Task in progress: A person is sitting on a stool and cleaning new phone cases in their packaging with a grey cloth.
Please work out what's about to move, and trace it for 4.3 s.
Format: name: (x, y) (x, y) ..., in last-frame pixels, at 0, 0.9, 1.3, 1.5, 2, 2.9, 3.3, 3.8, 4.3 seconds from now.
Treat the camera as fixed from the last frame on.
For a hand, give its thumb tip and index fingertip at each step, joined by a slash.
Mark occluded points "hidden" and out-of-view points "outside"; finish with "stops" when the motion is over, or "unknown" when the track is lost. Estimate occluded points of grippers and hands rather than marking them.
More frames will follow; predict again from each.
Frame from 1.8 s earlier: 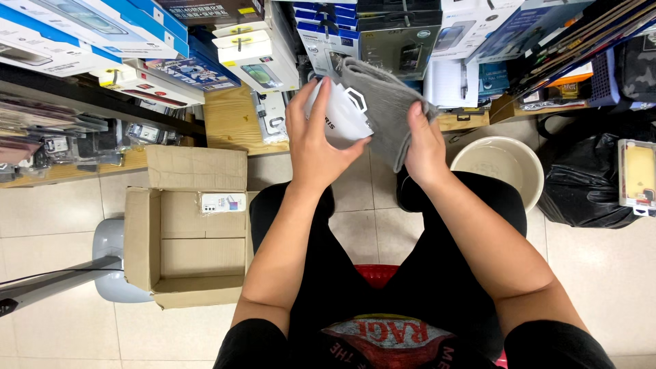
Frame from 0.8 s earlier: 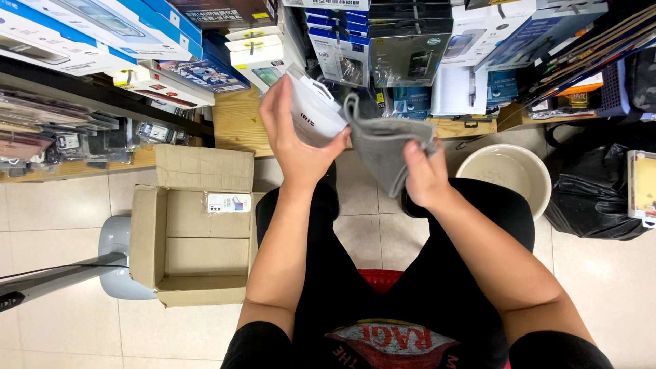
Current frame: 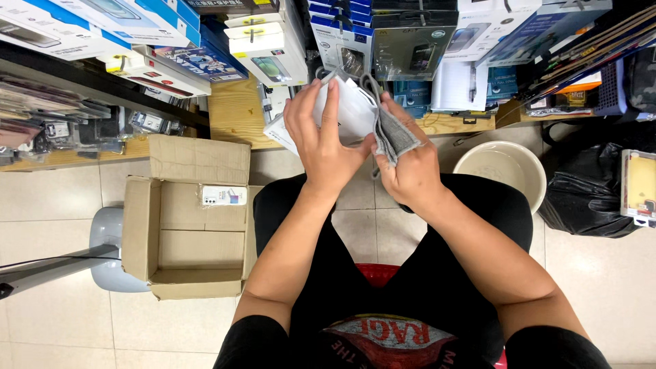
IRIS phone case in clear packaging: (346, 111) (378, 153) (366, 154) (361, 146) (344, 142) (340, 122) (316, 107) (311, 76) (319, 103)
grey cloth: (392, 128) (405, 115) (407, 108) (412, 111) (344, 126) (398, 100) (383, 131) (360, 145) (402, 115)
left hand: (375, 122)/(334, 82) (376, 179)/(394, 121) (354, 151)/(382, 107) (333, 121)/(377, 100) (305, 103)/(357, 83) (292, 94)/(321, 83) (261, 91)/(286, 71) (310, 86)/(289, 67) (300, 125)/(310, 91)
right hand: (373, 142)/(383, 106) (410, 133)/(390, 90) (400, 122)/(401, 85) (445, 91)/(439, 98) (335, 191)/(324, 136) (417, 114)/(413, 99) (370, 137)/(364, 111) (356, 154)/(351, 135) (433, 97)/(434, 100)

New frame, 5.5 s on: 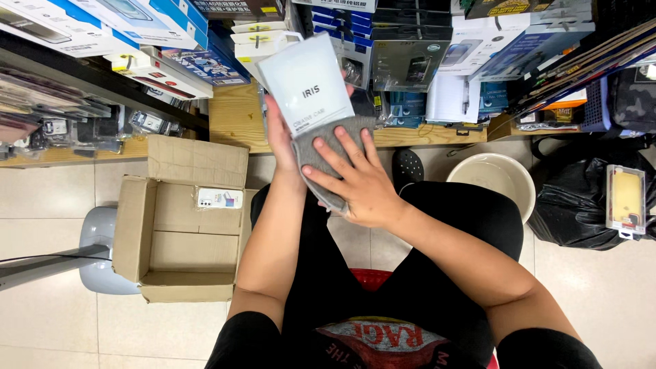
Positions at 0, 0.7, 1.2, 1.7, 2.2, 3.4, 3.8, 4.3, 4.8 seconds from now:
IRIS phone case in clear packaging: (311, 100) (353, 116) (376, 139) (344, 104) (278, 102) (325, 113) (308, 114) (365, 171) (341, 103)
grey cloth: (333, 159) (409, 108) (406, 98) (353, 128) (376, 150) (335, 158) (379, 127) (372, 110) (348, 141)
left hand: (262, 98)/(318, 69) (337, 115)/(341, 69) (365, 148)/(365, 93) (310, 105)/(346, 91) (255, 100)/(294, 65) (285, 119)/(328, 89) (262, 114)/(303, 80) (353, 127)/(372, 95) (307, 105)/(340, 92)
right hand: (315, 203)/(301, 170) (418, 116)/(411, 84) (392, 128)/(409, 70) (335, 176)/(317, 141) (382, 156)/(370, 136) (326, 209)/(313, 167) (379, 155)/(370, 116) (361, 160)/(369, 95) (332, 187)/(322, 138)

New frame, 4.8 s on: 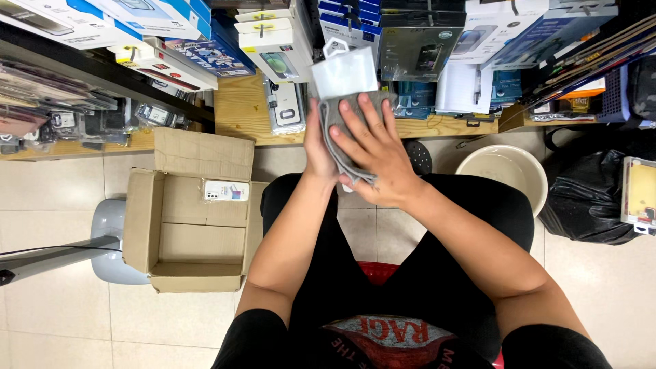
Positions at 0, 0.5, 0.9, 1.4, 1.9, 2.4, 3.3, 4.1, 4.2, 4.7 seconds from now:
IRIS phone case in clear packaging: (346, 94) (302, 92) (370, 127) (357, 118) (314, 98) (362, 118) (361, 115) (309, 102) (304, 103) (324, 105)
grey cloth: (354, 133) (359, 159) (384, 128) (392, 105) (373, 137) (374, 126) (415, 113) (340, 171) (342, 175) (391, 122)
left hand: (312, 97)/(345, 83) (269, 94)/(294, 60) (358, 134)/(369, 79) (333, 135)/(328, 75) (283, 111)/(296, 67) (344, 110)/(344, 67) (376, 108)/(326, 65) (283, 76)/(299, 73) (269, 73)/(291, 70) (312, 79)/(288, 71)
right hand: (337, 181)/(327, 131) (363, 161)/(340, 135) (382, 156)/(369, 109) (378, 123)/(390, 72) (382, 117)/(385, 117) (365, 160)/(358, 113) (413, 135)/(399, 91) (338, 192)/(322, 163) (345, 200)/(326, 171) (399, 118)/(390, 112)

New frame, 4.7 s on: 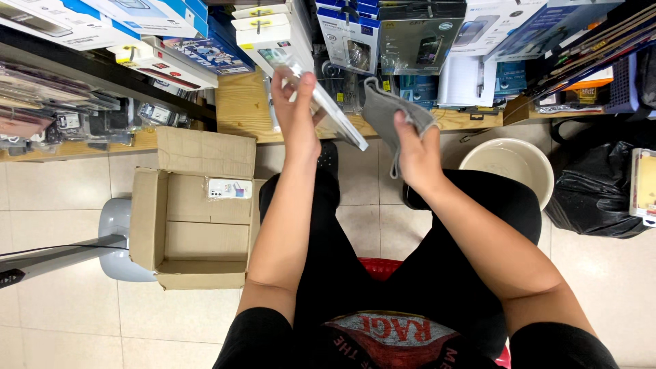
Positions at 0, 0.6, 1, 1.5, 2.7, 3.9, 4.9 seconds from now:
IRIS phone case in clear packaging: (323, 103) (344, 99) (344, 109) (368, 142) (278, 91) (259, 98) (290, 109)
grey cloth: (392, 118) (402, 127) (389, 125) (377, 103) (401, 122) (374, 99) (374, 99)
clear plastic sleeve: (343, 92) (343, 92) (343, 92) (343, 92) (343, 92) (343, 92) (353, 102)
left hand: (310, 77)/(287, 68) (297, 90)/(320, 66) (328, 86)/(328, 49) (350, 113)/(380, 97) (238, 96)/(272, 58) (203, 101)/(251, 46) (236, 93)/(294, 58)
right hand: (398, 114)/(390, 108) (382, 106)/(382, 102) (393, 78)/(401, 92) (360, 150)/(365, 92) (416, 97)/(408, 99) (342, 126)/(350, 128) (418, 100)/(425, 97)

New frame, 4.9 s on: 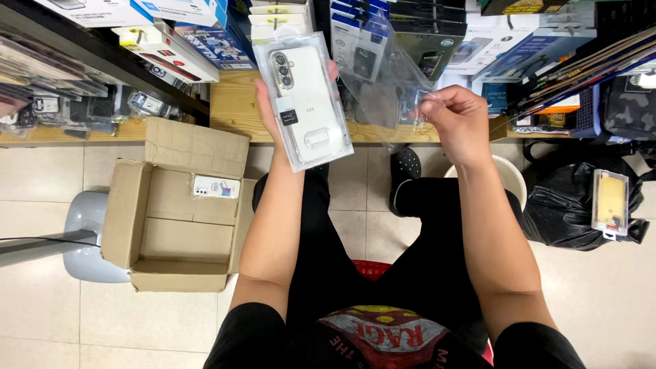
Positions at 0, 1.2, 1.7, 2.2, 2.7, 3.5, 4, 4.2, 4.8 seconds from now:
IRIS phone case in clear packaging: (305, 100) (337, 106) (365, 116) (375, 114) (452, 79) (429, 100) (412, 153) (415, 149) (421, 137)
clear plastic sleeve: (387, 87) (360, 49) (369, 36) (365, 36) (313, 65) (299, 55) (297, 58) (296, 59) (289, 65)
left hand: (256, 80)/(314, 53) (314, 106)/(309, 61) (332, 95)/(335, 66) (334, 95)/(343, 81) (316, 80)/(250, 58) (317, 82)/(312, 75) (302, 87)/(296, 73) (308, 91)/(301, 79) (312, 105)/(303, 89)
right hand: (422, 105)/(428, 103) (349, 168)/(379, 94) (409, 111)/(395, 90) (410, 127)/(371, 110) (492, 98)/(422, 64) (478, 122)/(396, 97) (436, 154)/(385, 147) (437, 154)/(386, 144) (456, 139)/(397, 139)

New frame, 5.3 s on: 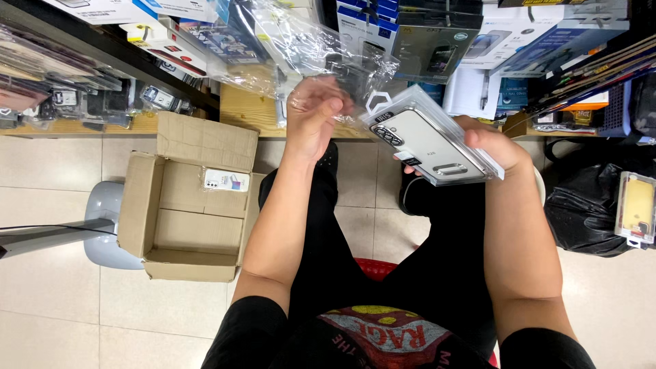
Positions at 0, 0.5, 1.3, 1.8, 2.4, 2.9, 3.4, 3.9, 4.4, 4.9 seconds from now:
IRIS phone case in clear packaging: (433, 138) (435, 135) (432, 134) (438, 118) (441, 119) (446, 107) (447, 106) (434, 117) (426, 129) (431, 112)
clear plastic sleeve: (302, 59) (291, 64) (302, 54) (298, 62) (283, 65) (293, 68) (299, 73) (289, 76) (289, 65) (305, 63)
left hand: (340, 102)/(331, 88) (332, 92)/(323, 73) (334, 93)/(325, 80) (333, 92)/(320, 86) (334, 92)/(328, 74) (337, 93)/(331, 76) (339, 94)/(334, 66) (346, 94)/(341, 73) (342, 90)/(341, 77) (358, 99)/(357, 83)
right hand: (454, 156)/(409, 141) (458, 153)/(419, 137) (457, 143)/(414, 134) (508, 110)/(406, 118) (501, 118)/(409, 107) (510, 109)/(417, 93) (506, 107)/(419, 89) (478, 121)/(408, 104) (452, 156)/(407, 119) (493, 116)/(407, 110)

